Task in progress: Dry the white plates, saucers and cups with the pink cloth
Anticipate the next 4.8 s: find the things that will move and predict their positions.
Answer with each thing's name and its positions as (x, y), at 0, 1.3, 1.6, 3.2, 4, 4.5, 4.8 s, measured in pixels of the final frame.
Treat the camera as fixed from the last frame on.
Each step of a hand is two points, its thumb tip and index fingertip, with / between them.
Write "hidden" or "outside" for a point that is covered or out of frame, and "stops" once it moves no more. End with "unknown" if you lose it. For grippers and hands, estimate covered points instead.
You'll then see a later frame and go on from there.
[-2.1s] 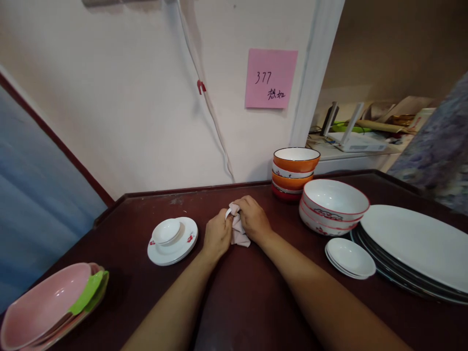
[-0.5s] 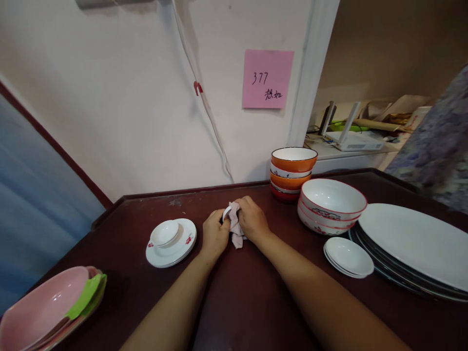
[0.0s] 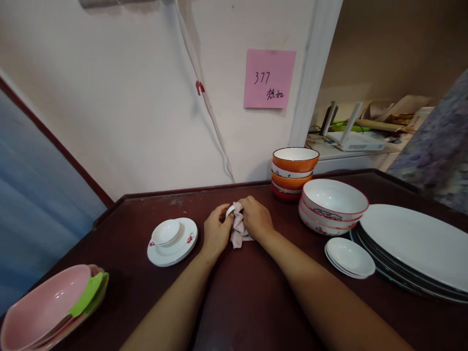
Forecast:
pink cloth: (238, 227) (236, 230) (236, 229) (239, 229) (232, 232) (234, 237) (238, 235)
right hand: (243, 208)/(237, 208) (242, 209)/(237, 211) (242, 209)/(237, 210) (246, 203)/(243, 202) (229, 218)/(221, 213) (231, 217)/(227, 219) (234, 210)/(231, 209)

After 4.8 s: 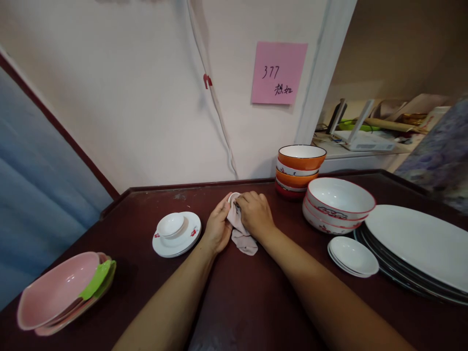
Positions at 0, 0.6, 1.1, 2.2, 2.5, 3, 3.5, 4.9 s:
pink cloth: (241, 230) (239, 229) (241, 220) (240, 230) (238, 227) (238, 227) (237, 229) (244, 212)
small white saucer: (234, 200) (233, 199) hidden (231, 203) (228, 204) (228, 205) (229, 204) (223, 202)
right hand: (238, 205)/(235, 204) (237, 204)/(234, 204) (252, 192)/(250, 189) (243, 202)/(238, 201) (241, 202)/(236, 201) (241, 203)/(236, 203) (241, 205)/(236, 205) (254, 191)/(250, 188)

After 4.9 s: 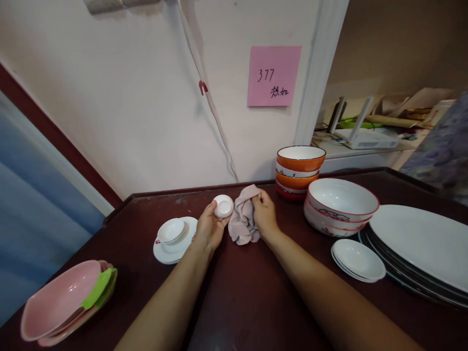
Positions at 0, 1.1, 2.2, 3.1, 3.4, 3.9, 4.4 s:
pink cloth: (244, 216) (241, 226) (233, 240) (241, 234) (241, 234) (250, 229) (251, 230)
small white saucer: (223, 207) (231, 197) (233, 199) (223, 191) (226, 188) (358, 222) (353, 247)
left hand: (216, 200)/(220, 198) (229, 201)/(233, 194) (231, 203)/(232, 199) (225, 205)/(232, 196) (230, 205)/(238, 196) (247, 211)/(251, 199) (246, 212)/(252, 207)
right hand: (253, 195)/(250, 191) (239, 201)/(233, 192) (234, 206)/(231, 195) (247, 199)/(241, 188) (241, 199)/(233, 196) (393, 248)/(376, 243) (385, 271)/(372, 267)

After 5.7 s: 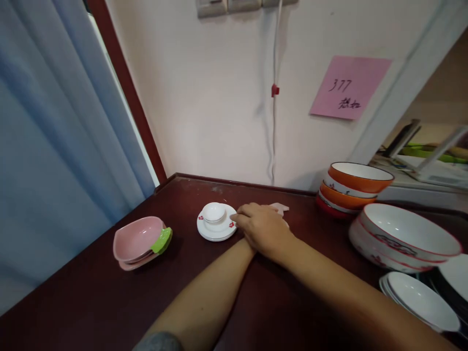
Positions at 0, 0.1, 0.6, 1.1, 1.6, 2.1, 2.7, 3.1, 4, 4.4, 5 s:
pink cloth: (279, 211) (281, 221) (281, 222) (279, 250) (281, 240) (279, 229) (281, 198) (280, 203) (276, 200) (278, 217) (280, 227)
small white saucer: (214, 212) (214, 212) (213, 213) (243, 178) (270, 195) (262, 195) (268, 197) (269, 198) (268, 196) (269, 197) (273, 196)
left hand: (272, 211)/(275, 208) (277, 217)/(278, 212) (278, 218)/(279, 212) (265, 200)/(265, 199) (258, 191)/(267, 193) (254, 192)/(260, 191) (261, 193)/(269, 190) (261, 194)/(270, 191) (262, 195)/(271, 194) (261, 193)/(270, 191) (269, 196)/(271, 192)

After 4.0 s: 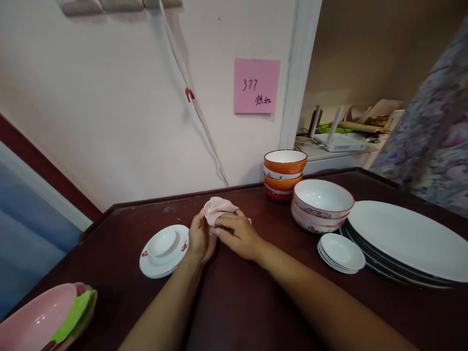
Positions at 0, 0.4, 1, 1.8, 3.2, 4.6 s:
pink cloth: (222, 210) (228, 226) (231, 237) (232, 240) stops
left hand: (207, 209)/(216, 205) (206, 208)/(215, 201) (213, 209)/(216, 202) (213, 206)/(222, 206) (209, 205)/(227, 207) (210, 204)/(224, 203)
right hand: (218, 230)/(214, 233) (231, 217)/(221, 220) (225, 221)/(220, 211) (227, 224)/(224, 224) (229, 225)/(226, 227) (229, 223)/(229, 223)

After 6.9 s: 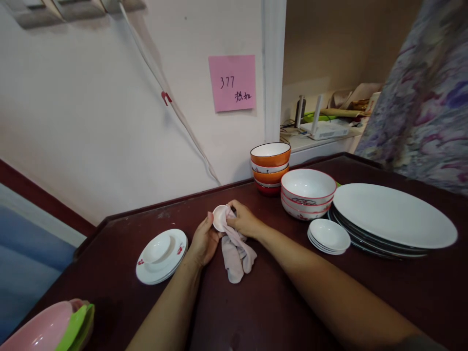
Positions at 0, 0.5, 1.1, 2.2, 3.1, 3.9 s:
pink cloth: (236, 252) (233, 251) (232, 250) (231, 238) (232, 240) hidden
small white saucer: (221, 217) (221, 218) (222, 217) (210, 212) (220, 213) (228, 215)
left hand: (213, 211)/(226, 210) (212, 211)/(226, 212) (215, 212)/(228, 211) (203, 211)/(206, 205) (230, 224)/(223, 215) (237, 225)/(230, 218)
right hand: (227, 219)/(226, 211) (231, 212)/(229, 213) (231, 211)/(230, 212) (233, 204)/(231, 198) (224, 211)/(230, 212) unknown

